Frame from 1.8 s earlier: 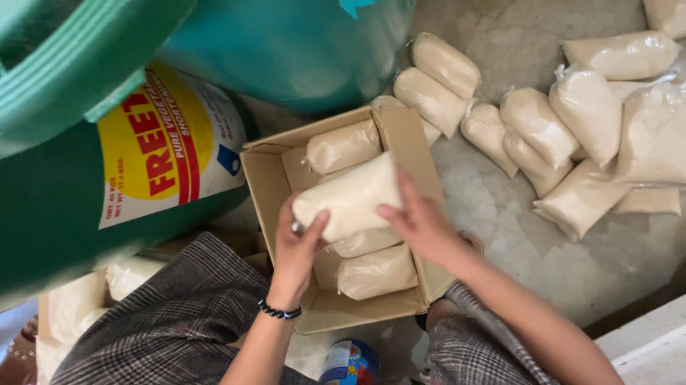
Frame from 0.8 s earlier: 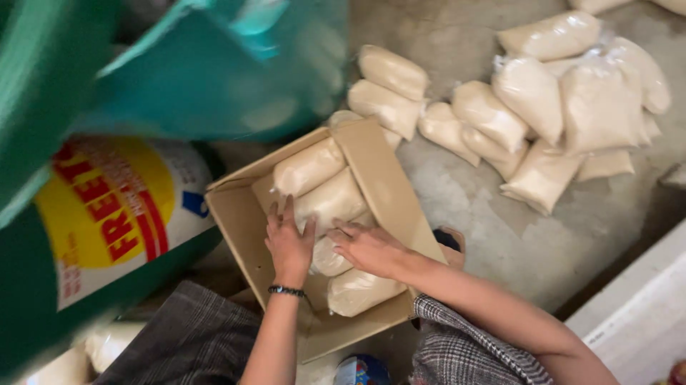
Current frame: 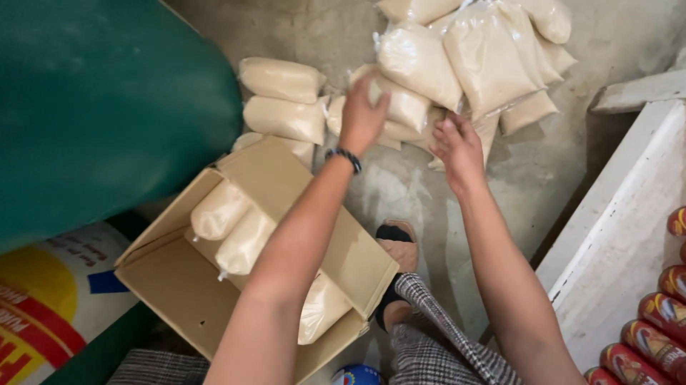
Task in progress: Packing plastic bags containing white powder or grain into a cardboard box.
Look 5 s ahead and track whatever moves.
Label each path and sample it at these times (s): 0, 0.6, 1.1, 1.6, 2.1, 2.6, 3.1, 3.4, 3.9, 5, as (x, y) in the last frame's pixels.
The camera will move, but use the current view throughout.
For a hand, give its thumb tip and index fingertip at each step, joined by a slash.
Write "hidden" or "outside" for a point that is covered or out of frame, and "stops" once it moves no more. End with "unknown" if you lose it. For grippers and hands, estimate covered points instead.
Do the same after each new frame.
plastic bag of white powder: (419, 64) (430, 83) (266, 224) (198, 189) (218, 181) (194, 184) stops
plastic bag of white powder: (397, 102) (397, 102) (397, 102) (397, 102) (397, 102) (397, 102) (393, 89) (403, 113) (238, 261) (257, 297)
left hand: (389, 94)/(377, 75) (412, 97)/(385, 64) (218, 233)/(260, 211) (185, 213)/(176, 204) (222, 217)/(183, 191) (347, 141)/(325, 110) (397, 141)/(396, 105) (369, 123)/(379, 124) (204, 292)/(213, 249) (275, 313)/(256, 278)
right hand: (447, 122)/(448, 112) (456, 110)/(441, 125) (304, 252)/(314, 250) (228, 204)/(257, 200) (262, 233)/(262, 229) (412, 143)/(421, 127) (406, 105)/(420, 108) (407, 130)/(425, 117) (270, 263)/(273, 227) (290, 291)/(276, 267)

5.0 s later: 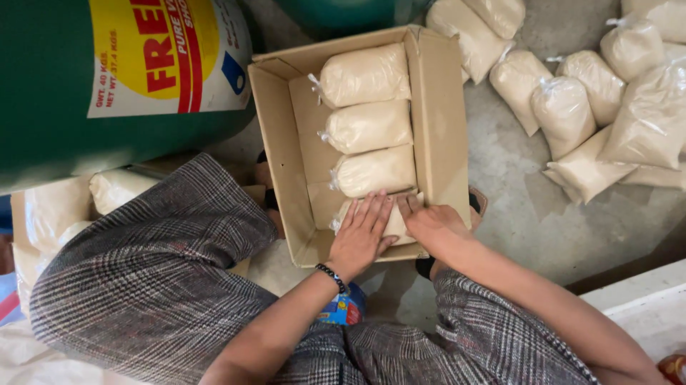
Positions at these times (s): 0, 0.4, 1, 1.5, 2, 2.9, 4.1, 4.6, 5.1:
plastic bag of white powder: (381, 219) (381, 217) (395, 242) stops
plastic bag of white powder: (648, 115) (648, 115) (648, 115) (641, 40) (534, 116) (374, 173) (384, 186) stops
plastic bag of white powder: (564, 114) (564, 114) (564, 114) (564, 114) (564, 114) (564, 114) (564, 114) (559, 78) (546, 139)
left hand: (396, 239)/(389, 199) (403, 237)/(392, 197) (562, 113)/(562, 94) (582, 98)/(570, 95) (504, 96)/(497, 58) (365, 188)/(340, 151) (516, 78)/(507, 74) (543, 82)/(525, 83) (543, 156)/(534, 142)
right hand: (413, 223)/(404, 196) (419, 211)/(413, 201) (646, 116)/(662, 110) (620, 76)/(626, 76) (567, 141)/(566, 117) (393, 202)/(376, 173) (553, 111)/(581, 84) (542, 115)/(560, 79) (581, 124)/(547, 109)

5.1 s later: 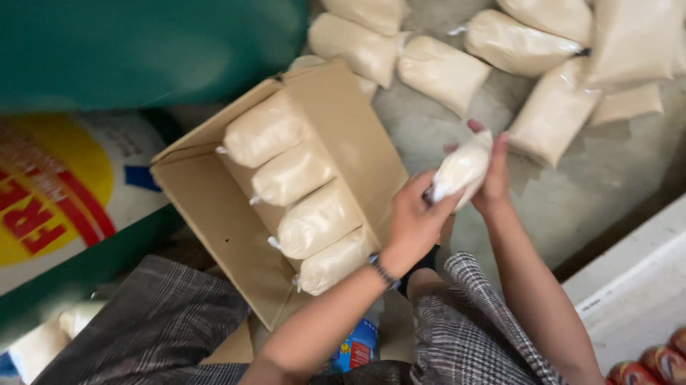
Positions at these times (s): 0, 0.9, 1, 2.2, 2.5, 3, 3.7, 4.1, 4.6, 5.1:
plastic bag of white powder: (462, 171) (297, 192) (296, 191) (299, 201) stops
plastic bag of white powder: (443, 73) (443, 73) (443, 73) (439, 90) (442, 93) (456, 119) (283, 182) (279, 147) (278, 144) (265, 147)
left hand: (455, 195)/(447, 179) (282, 209)/(249, 186) (294, 209)/(271, 178) (413, 90)/(402, 69) (437, 121)/(415, 84) (460, 128)/(426, 106) (236, 199)/(236, 190) (235, 161)/(227, 147) (269, 172)/(221, 152) (342, 194)/(314, 161)
right hand: (506, 141)/(474, 125) (321, 225)/(303, 191) (321, 221)/(304, 188) (472, 123)/(475, 108) (468, 116)/(471, 104) (468, 127)/(470, 127) (304, 201)/(314, 150) (316, 197)/(294, 163) (290, 204)/(292, 153) (359, 186)/(355, 159)

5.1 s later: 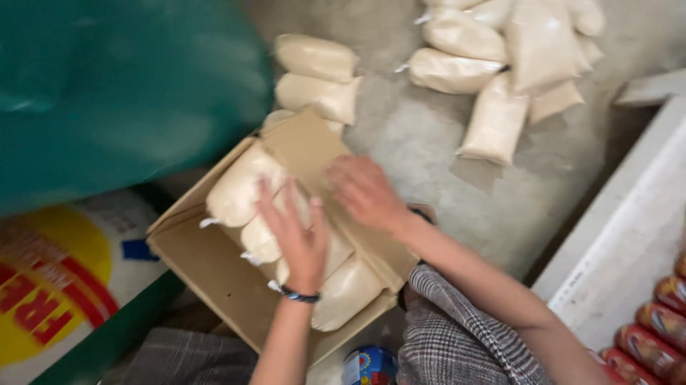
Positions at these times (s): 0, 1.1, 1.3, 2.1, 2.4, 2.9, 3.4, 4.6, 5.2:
plastic bag of white powder: (495, 119) (521, 140) (510, 174) (257, 194) (264, 188) (278, 186) stops
plastic bag of white powder: hidden (497, 164) (497, 164) (497, 164) (497, 164) (497, 164) (493, 109) (319, 249) (281, 251)
left hand: (318, 203)/(290, 176) (519, 172)/(514, 172) (464, 177)/(480, 174) (242, 212)/(239, 211) (248, 203)/(241, 204) (412, 193)/(399, 168) (467, 164)/(457, 145) (290, 255)/(282, 242) (279, 251)/(254, 246)
right hand: (335, 195)/(328, 172) (525, 144)/(551, 137) (522, 177)/(546, 158) (322, 198)/(296, 170) (324, 199)/(296, 172) (427, 170)/(432, 146) (480, 127)/(509, 121) (356, 234)/(352, 193) (341, 243)/(316, 220)

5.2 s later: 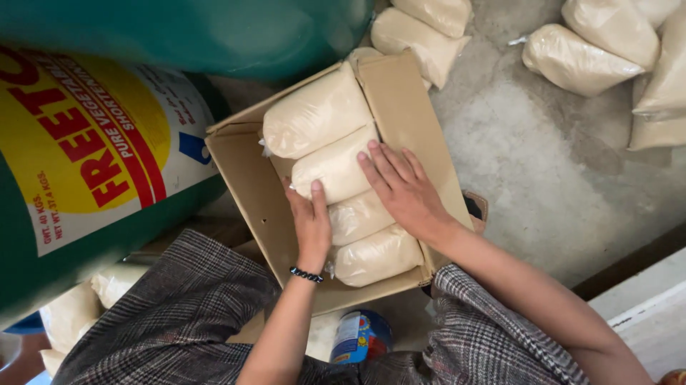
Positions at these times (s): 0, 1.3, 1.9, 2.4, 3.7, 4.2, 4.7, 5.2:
plastic bag of white powder: (336, 169) (296, 142) stops
plastic bag of white powder: (373, 57) (415, 64) (509, 115) (529, 129) (250, 248) (324, 188) (316, 196) (318, 194)
left hand: (314, 184)/(286, 175) (408, 76)/(392, 55) (503, 163)/(503, 114) (496, 123)/(474, 102) (241, 244)/(236, 205) (303, 187)/(292, 173) (295, 201)/(278, 177) (335, 219)/(321, 183)
right hand: (385, 188)/(364, 155) (439, 88)/(441, 96) (526, 138)/(533, 144) (541, 142)/(564, 137) (308, 216)/(336, 175) (364, 180)/(386, 153) (365, 192)/(381, 162) (343, 189)/(372, 159)

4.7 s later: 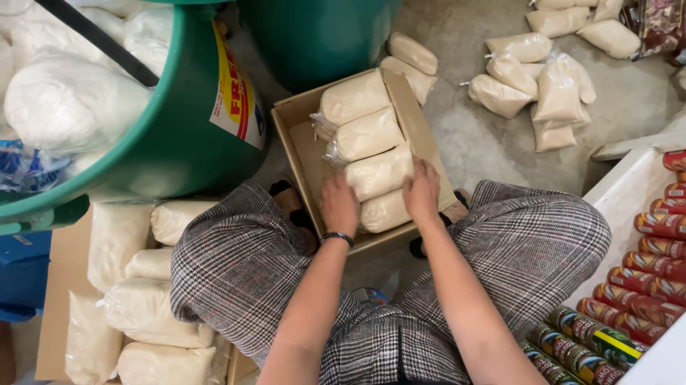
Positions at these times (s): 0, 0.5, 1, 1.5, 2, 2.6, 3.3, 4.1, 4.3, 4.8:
plastic bag of white powder: (378, 172) (380, 170) (383, 166) (379, 168) (378, 164) (393, 157) stops
plastic bag of white powder: (409, 78) (409, 78) (409, 78) (409, 78) (409, 78) (409, 78) (426, 104) (417, 89) (396, 139) (403, 191)
left hand: (355, 188)/(340, 175) (384, 200)/(377, 170) (382, 195)/(376, 167) (384, 196)/(373, 168) (376, 197)/(372, 169) (432, 104)/(430, 99) (424, 122)/(422, 130) (395, 79)/(392, 72) (370, 137)/(362, 129) (386, 199)/(374, 190)
right hand: (405, 179)/(414, 158) (389, 178)/(408, 157) (388, 180)/(401, 156) (385, 184)/(396, 158) (385, 178)/(394, 157) (442, 112)/(438, 109) (442, 117)/(442, 128) (468, 97)/(466, 90) (425, 136)/(427, 119) (423, 183)/(428, 177)

